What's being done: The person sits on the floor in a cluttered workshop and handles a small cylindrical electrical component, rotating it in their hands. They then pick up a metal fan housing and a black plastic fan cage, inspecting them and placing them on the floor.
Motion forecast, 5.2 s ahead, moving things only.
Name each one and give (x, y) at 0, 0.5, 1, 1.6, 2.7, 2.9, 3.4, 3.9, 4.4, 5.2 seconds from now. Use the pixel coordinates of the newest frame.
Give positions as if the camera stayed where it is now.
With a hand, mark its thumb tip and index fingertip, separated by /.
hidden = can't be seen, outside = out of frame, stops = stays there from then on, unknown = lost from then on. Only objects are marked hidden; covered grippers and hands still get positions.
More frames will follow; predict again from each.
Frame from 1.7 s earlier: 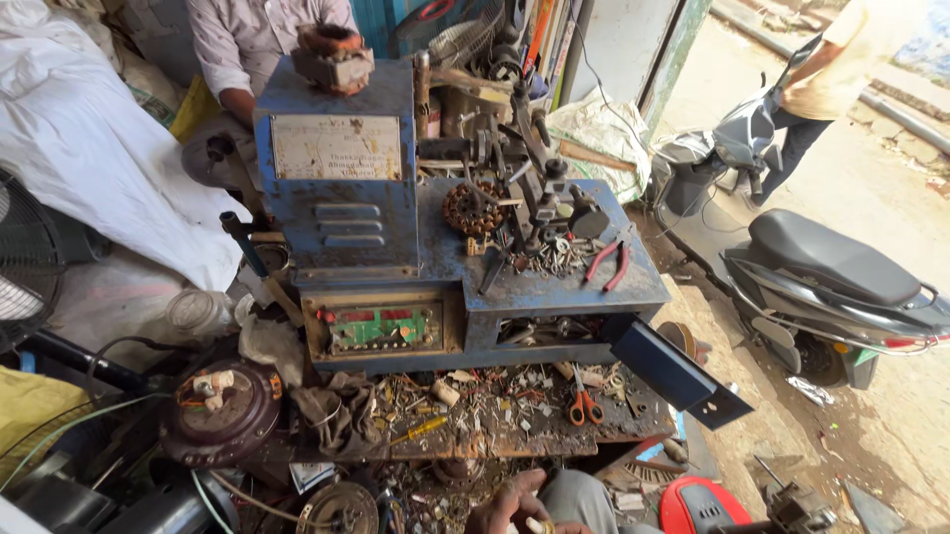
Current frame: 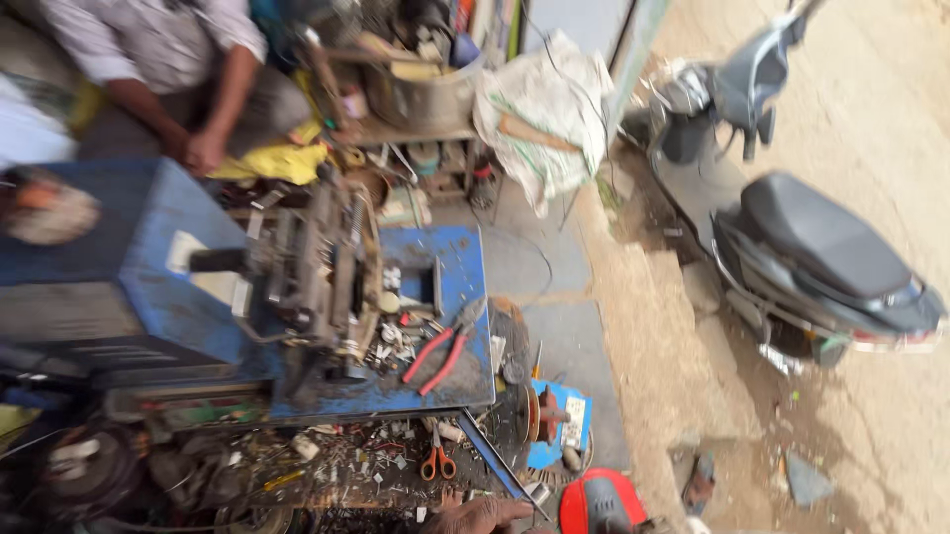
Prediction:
small white cylindrical component with brass ring: hidden (485, 505) (471, 458) (453, 399) (442, 436) (442, 442) (416, 450) outside outside outside
left hand: (507, 522)/(518, 498) (477, 521)/(482, 446) (473, 425)/(490, 381) (425, 399)/(428, 335) (430, 452)/(425, 357) (436, 460)/(432, 368) (424, 481)/(436, 382) outside/(513, 470) outside outside

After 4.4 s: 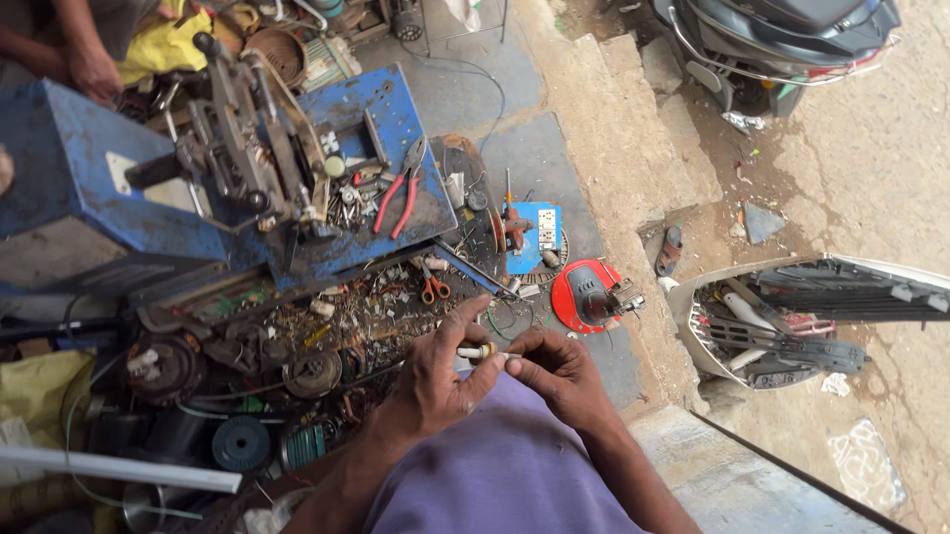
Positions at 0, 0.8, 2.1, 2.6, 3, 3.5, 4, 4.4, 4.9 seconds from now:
small white cylindrical component with brass ring: (481, 353) (494, 402) (566, 362) (591, 368) (595, 378) (632, 367) (777, 306) (677, 221) (551, 23)
left hand: (496, 359)/(484, 298) (504, 428)/(472, 377) (515, 392)/(491, 345) (609, 406)/(615, 329) (609, 400)/(619, 371) (642, 394)/(653, 361) (799, 325)/(790, 301) (682, 230)/(676, 214) (569, 33)/(562, 29)
right hand: (510, 365)/(510, 360) (524, 388)/(521, 398) (589, 356)/(570, 371) (615, 370)/(598, 377) (618, 384)/(602, 392) (651, 381)/(639, 376) (796, 331)/(793, 336) (846, 244)/(836, 245) (770, 46)/(769, 43)

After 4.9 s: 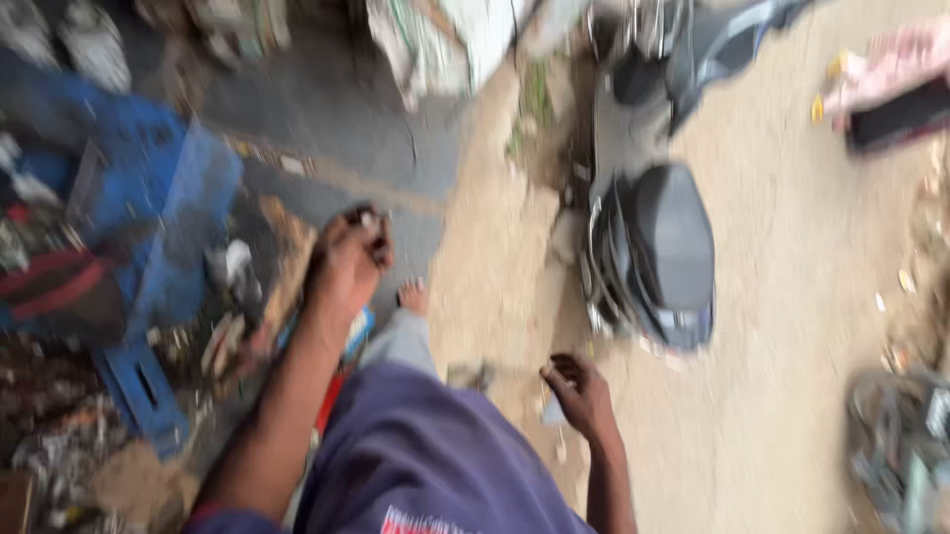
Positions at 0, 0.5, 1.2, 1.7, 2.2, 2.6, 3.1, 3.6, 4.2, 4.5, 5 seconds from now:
dark cup-shaped vented fan motor housing: hidden hidden outside outside outside (337, 106) (307, 277) (313, 250) (323, 200) (332, 245) (346, 315)
round black perforated fan cover plate: hidden hidden hidden hidden outside (299, 100) (284, 281) (323, 253) (310, 189) (304, 192) (113, 122)
left hand: (375, 242)/(376, 231) (337, 102)/(341, 91) (318, 106)/(318, 85) (340, 133)/(337, 124) outside (267, 205)/(259, 159) (285, 379)/(254, 328) (288, 354)/(260, 304) (286, 294)/(265, 243) (313, 325)/(282, 265) (327, 404)/(296, 371)
right hand: (547, 373)/(556, 363) (429, 34)/outside outside outside outside (412, 43)/(360, 24) (346, 220)/(262, 250) (343, 229)/(309, 231) (309, 156)/(300, 144) (250, 106)/(243, 111) (69, 44)/(32, 78)

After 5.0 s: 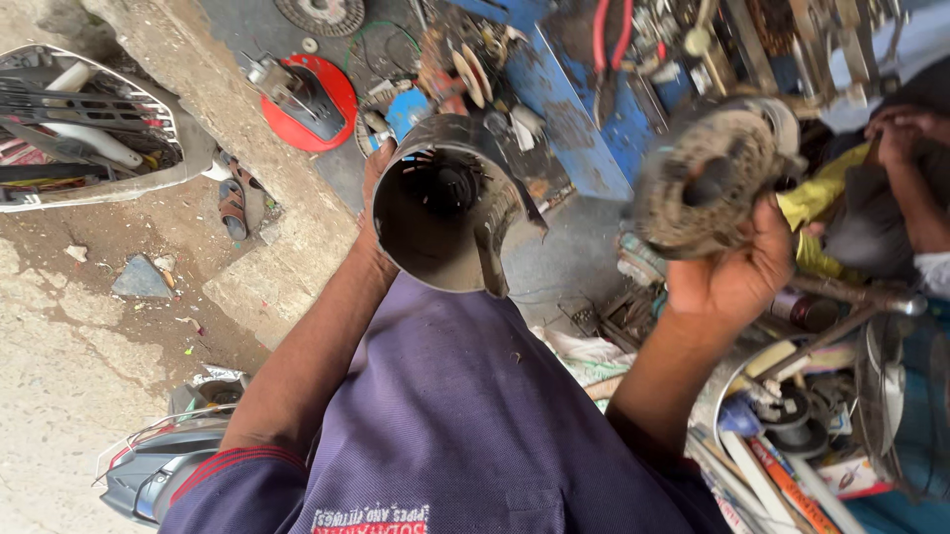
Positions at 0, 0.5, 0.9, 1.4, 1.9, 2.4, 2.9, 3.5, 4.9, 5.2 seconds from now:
dark cup-shaped vented fan motor housing: (453, 205) (363, 79) outside outside outside outside outside outside outside outside
round black perforated fan cover plate: (710, 181) (623, 119) (562, 43) (372, 33) (201, 105) outside outside outside hidden hidden
left hand: (387, 131)/(436, 130) (264, 19)/(349, 19) outside outside outside outside outside outside outside outside
right hand: (772, 204)/(765, 163) (690, 126)/(680, 98) (615, 70)/(621, 40) (395, 55)/(407, 46) (185, 146)/(209, 139) (153, 33)/(188, 22) (251, 16)/(279, 15) (256, 16)/(288, 42) outside outside

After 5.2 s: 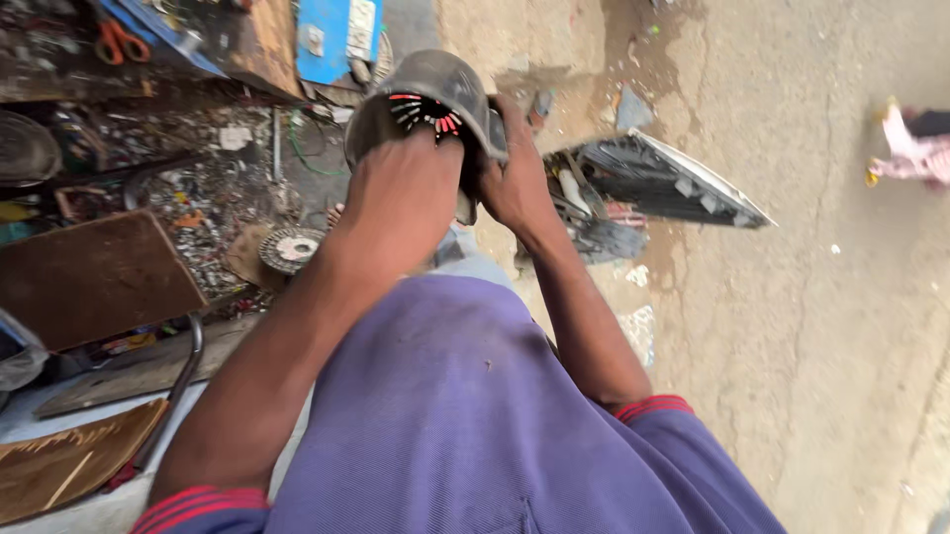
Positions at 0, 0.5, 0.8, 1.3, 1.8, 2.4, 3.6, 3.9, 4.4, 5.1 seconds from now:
small white cylindrical component with brass ring: (323, 189) (345, 193) (364, 195) (382, 195) hidden hidden hidden hidden outside hidden
dark cup-shaped vented fan motor housing: (423, 116) (408, 108) (460, 112) (466, 125) outside outside outside outside outside outside
round black perforated fan cover plate: hidden hidden (466, 192) (464, 198) (504, 103) (448, 119) (401, 85) (390, 74) outside outside
black plastic ring nut: hidden hidden (409, 189) (385, 123) (366, 73) outside outside outside outside outside
left hand: (439, 175)/(438, 176) (439, 138)/(437, 117) (421, 221)/(417, 143) (394, 205)/(393, 141) (364, 57)/(344, 23) outside outside outside outside outside
right hand: (484, 157)/(496, 99) (463, 148)/(477, 106) (503, 134)/(507, 100) (508, 154)/(501, 164) (535, 78)/(543, 49) (465, 85)/(479, 67) (411, 48)/(427, 33) (398, 40)/(416, 28) outside outside

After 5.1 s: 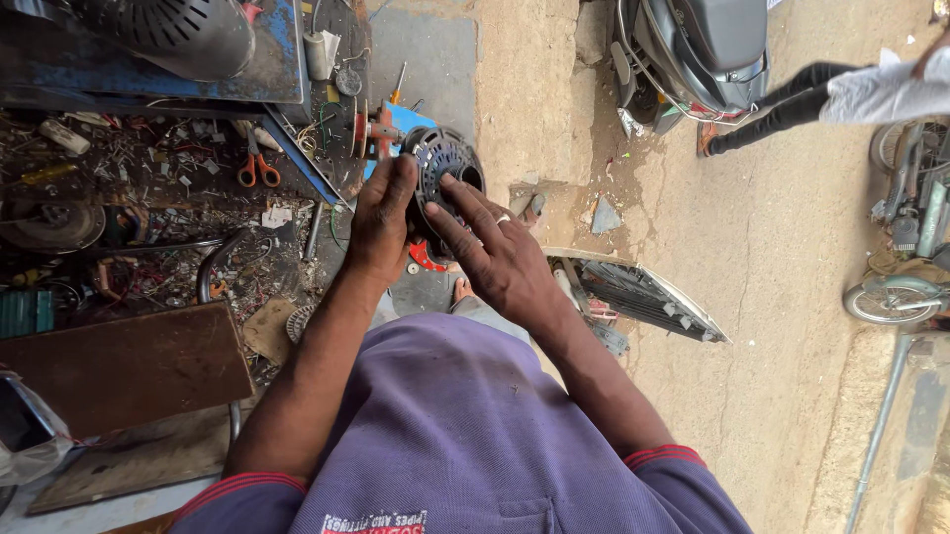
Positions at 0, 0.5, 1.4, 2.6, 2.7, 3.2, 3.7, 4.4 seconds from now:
round black perforated fan cover plate: (442, 181) (519, 213) (567, 210) (570, 222) (573, 221) (571, 228) (577, 219) (580, 228)
black plastic ring nut: (372, 154) (482, 173) (589, 256) (591, 249) (595, 249) (598, 257) (573, 233) (602, 250)
left hand: (399, 162)/(425, 163) (470, 203)/(486, 166) (606, 284)/(588, 233) (594, 286)/(594, 215) (603, 284)/(590, 215) (584, 290)/(628, 224) (602, 277)/(588, 201) (565, 238)/(557, 220)
right hand: (460, 243)/(432, 204) (554, 231)/(554, 184) (591, 245)/(597, 223) (599, 251)/(600, 224) (601, 251)/(602, 226) (602, 256)/(601, 227) (609, 247)/(607, 220) (586, 281)/(622, 229)

